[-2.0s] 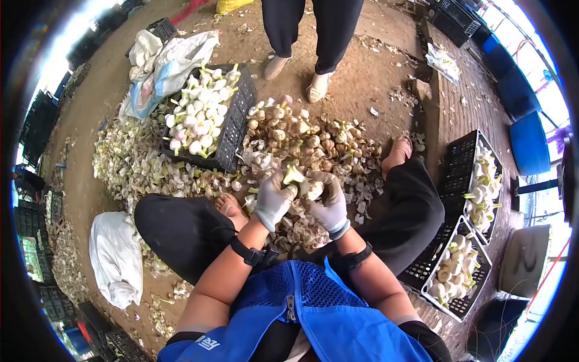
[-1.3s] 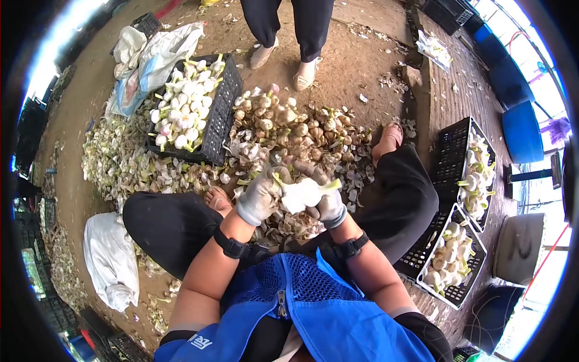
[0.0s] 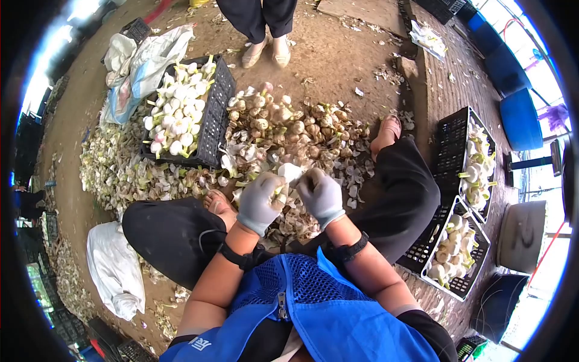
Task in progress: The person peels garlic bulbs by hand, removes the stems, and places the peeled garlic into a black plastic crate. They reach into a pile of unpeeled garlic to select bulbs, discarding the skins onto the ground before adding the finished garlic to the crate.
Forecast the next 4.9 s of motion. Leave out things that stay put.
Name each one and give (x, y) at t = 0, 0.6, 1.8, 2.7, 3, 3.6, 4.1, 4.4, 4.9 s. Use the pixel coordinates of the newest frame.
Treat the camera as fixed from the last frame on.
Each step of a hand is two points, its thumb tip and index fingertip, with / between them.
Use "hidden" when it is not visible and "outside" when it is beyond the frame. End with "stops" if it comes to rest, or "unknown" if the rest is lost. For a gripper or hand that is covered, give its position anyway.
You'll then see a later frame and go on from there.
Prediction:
garlic bulb with green stem: (289, 174) (277, 171) (363, 161) (353, 170) (330, 181) (309, 190) (312, 190) (314, 189) (317, 189)
garlic bulb with green stem: hidden hidden hidden (301, 172) (299, 161) (292, 171) (306, 171) (307, 173) (310, 165)
left hand: (284, 187)/(281, 182) (265, 176)/(261, 175) (301, 188)/(314, 179) (296, 167)/(297, 166) (294, 160)/(300, 151) (281, 170)/(281, 155) (292, 161)/(295, 150) (296, 161)/(297, 147) (294, 164)/(297, 157)
right hand: (302, 180)/(309, 179) (325, 173)/(327, 167) (363, 152)/(362, 142) (351, 160)/(349, 150) (324, 164)/(320, 158) (308, 173)/(301, 159) (307, 182)/(313, 168) (307, 181)/(314, 168) (320, 168)/(310, 159)

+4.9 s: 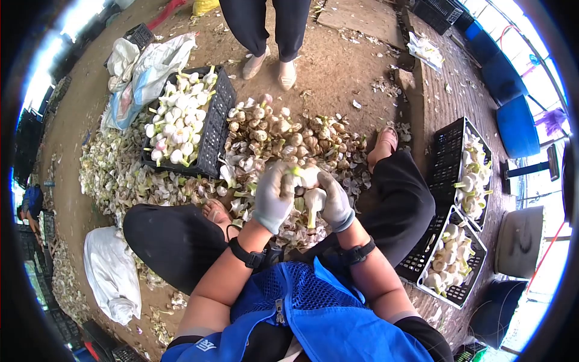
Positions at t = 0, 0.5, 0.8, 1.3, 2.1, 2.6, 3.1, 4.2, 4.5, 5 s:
garlic bulb with green stem: (314, 200) (311, 220) (306, 202) (335, 188) hidden hidden (303, 195) (304, 204) (304, 206) (317, 236)
garlic bulb with green stem: (308, 176) (297, 200) (300, 178) (282, 168) (172, 128) hidden hidden hidden hidden hidden
garlic bulb with green stem: hidden hidden hidden hidden hidden (307, 133) (303, 162) (304, 181) (302, 179) (298, 220)
left hand: (292, 176)/(295, 169) (266, 180)/(271, 161) (293, 190)/(292, 180) (261, 173)/(265, 171) (174, 134)/(169, 124) (301, 148)/(305, 142) (288, 150)/(292, 146) (286, 167)/(284, 149) (281, 171)/(283, 157) (283, 180)/(294, 170)
right hand: (317, 180)/(307, 171) (310, 198)/(294, 201) (309, 185)/(301, 183) (331, 170)/(334, 163) (290, 200)/(287, 194) (289, 196)/(285, 191) (302, 172)/(317, 156) (299, 194)/(310, 164) (310, 182)/(296, 173) (307, 207)/(295, 228)

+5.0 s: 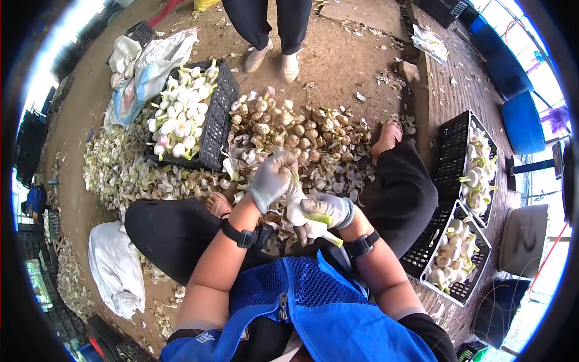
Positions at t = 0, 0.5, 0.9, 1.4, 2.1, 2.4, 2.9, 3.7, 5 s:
garlic bulb with green stem: (317, 228) (307, 195) (328, 182) (326, 195) hidden hidden hidden hidden (299, 211)
garlic bulb with green stem: (299, 213) (303, 171) (298, 166) (291, 168) (261, 142) (167, 119) hidden hidden hidden
garlic bulb with green stem: hidden hidden hidden hidden hidden hidden (297, 129) (308, 162) (287, 189)
left hand: (284, 172)/(295, 162) (297, 180)/(296, 169) (277, 171)/(277, 164) (275, 172)/(283, 165) (246, 148)/(251, 148) (170, 123)/(165, 115) (292, 140)/(296, 132) (293, 154)/(297, 143) (275, 190)/(277, 164)
right hand: (307, 199)/(295, 220) (314, 172)/(309, 177) (342, 164)/(330, 165) (335, 167)/(321, 171) (292, 210)/(295, 204) (287, 209)/(294, 209) (284, 206)/(285, 202) (301, 171)/(311, 154) (300, 188)/(289, 194)

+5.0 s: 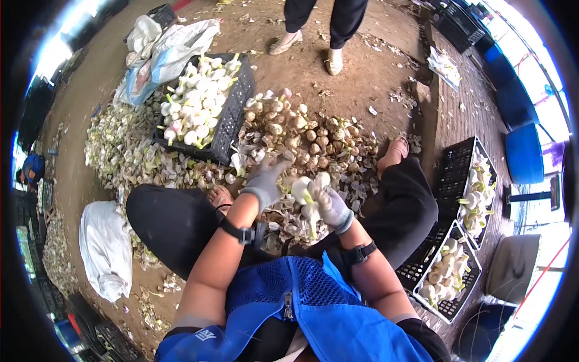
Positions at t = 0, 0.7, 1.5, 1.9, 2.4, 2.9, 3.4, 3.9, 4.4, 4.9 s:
garlic bulb with green stem: (311, 213) (358, 213) (407, 213) hidden hidden hidden hidden hidden hidden hidden
garlic bulb with green stem: (302, 190) (292, 163) (428, 195) (465, 266) hidden hidden hidden hidden hidden hidden
garlic bulb with green stem: hidden hidden hidden hidden hidden (328, 152) (317, 172) (319, 182) (316, 182) (305, 182)
left hand: (287, 190)/(292, 165) (275, 164)/(283, 166) (310, 184)/(313, 169) (301, 183)/(303, 169) (309, 194)/(314, 182) (305, 193)/(308, 180) (307, 179)/(309, 169) (281, 166)/(287, 160) (303, 179)/(308, 170) (298, 179)/(303, 171)
right hand: (316, 191)/(302, 195) (303, 187)/(313, 177) (440, 198)/(427, 187) (465, 263)/(479, 260) (357, 146)/(355, 138) (325, 161)/(325, 153) (323, 178)/(316, 162) (317, 189)/(326, 175) (319, 191)/(316, 187) (304, 195)/(318, 173)

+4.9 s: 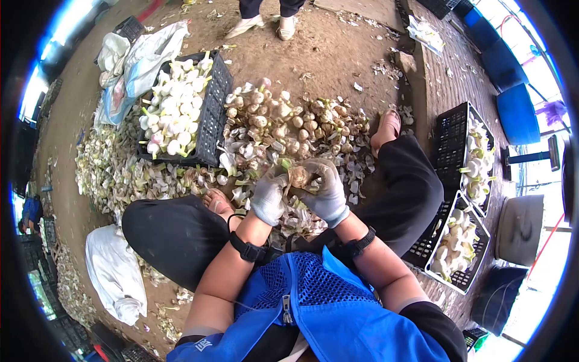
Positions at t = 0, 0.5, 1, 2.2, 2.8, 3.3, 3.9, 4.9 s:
garlic bulb with green stem: (297, 176) (314, 180) (311, 178) (287, 168) (306, 169) (305, 174) (324, 198) (338, 203)
left hand: (289, 173)/(293, 163) (296, 185)/(299, 182) (294, 181)/(296, 163) (277, 170)/(280, 160) (295, 177)/(294, 169) (290, 176)/(292, 169) (326, 216)/(334, 197) (352, 214)/(344, 208)
right hand: (298, 190)/(308, 165) (322, 170)/(312, 160) (317, 166)/(311, 158) (323, 167)/(325, 150) (313, 176)/(319, 170) (339, 159)/(333, 167) (356, 237)/(369, 218) (422, 313)/(416, 313)

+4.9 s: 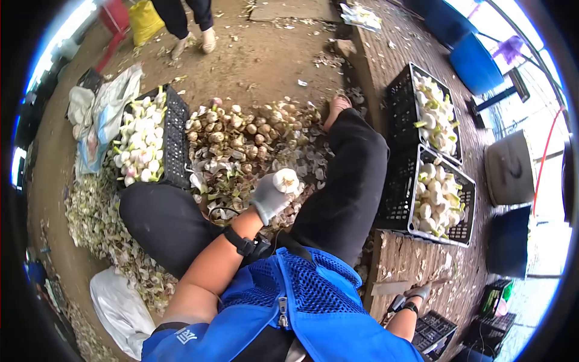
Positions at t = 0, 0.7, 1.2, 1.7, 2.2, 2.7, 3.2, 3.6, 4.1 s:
garlic bulb with green stem: (286, 181) (240, 183) (237, 185) (228, 169) (255, 170) (285, 164) (121, 159) (136, 139) hidden
cleaver with wooden handle: (400, 287) (230, 212) (239, 178) (410, 107) (394, 287) hidden hidden hidden hidden
left hand: (302, 187)/(294, 185) (250, 191)/(251, 186) (250, 193)/(247, 187) (245, 180)/(245, 175) (260, 180)/(267, 175) (274, 178)/(277, 169) (133, 165)/(121, 160) (142, 153)/(138, 145) (237, 125)/(241, 116)
right hand: (428, 278)/(423, 280) (265, 200)/(261, 192) (277, 171)/(278, 166) (388, 143)/(395, 141) (399, 290)/(397, 292) (418, 221)/(420, 219) (369, 178)/(368, 166) (285, 115)/(276, 107) (266, 129)/(260, 125)

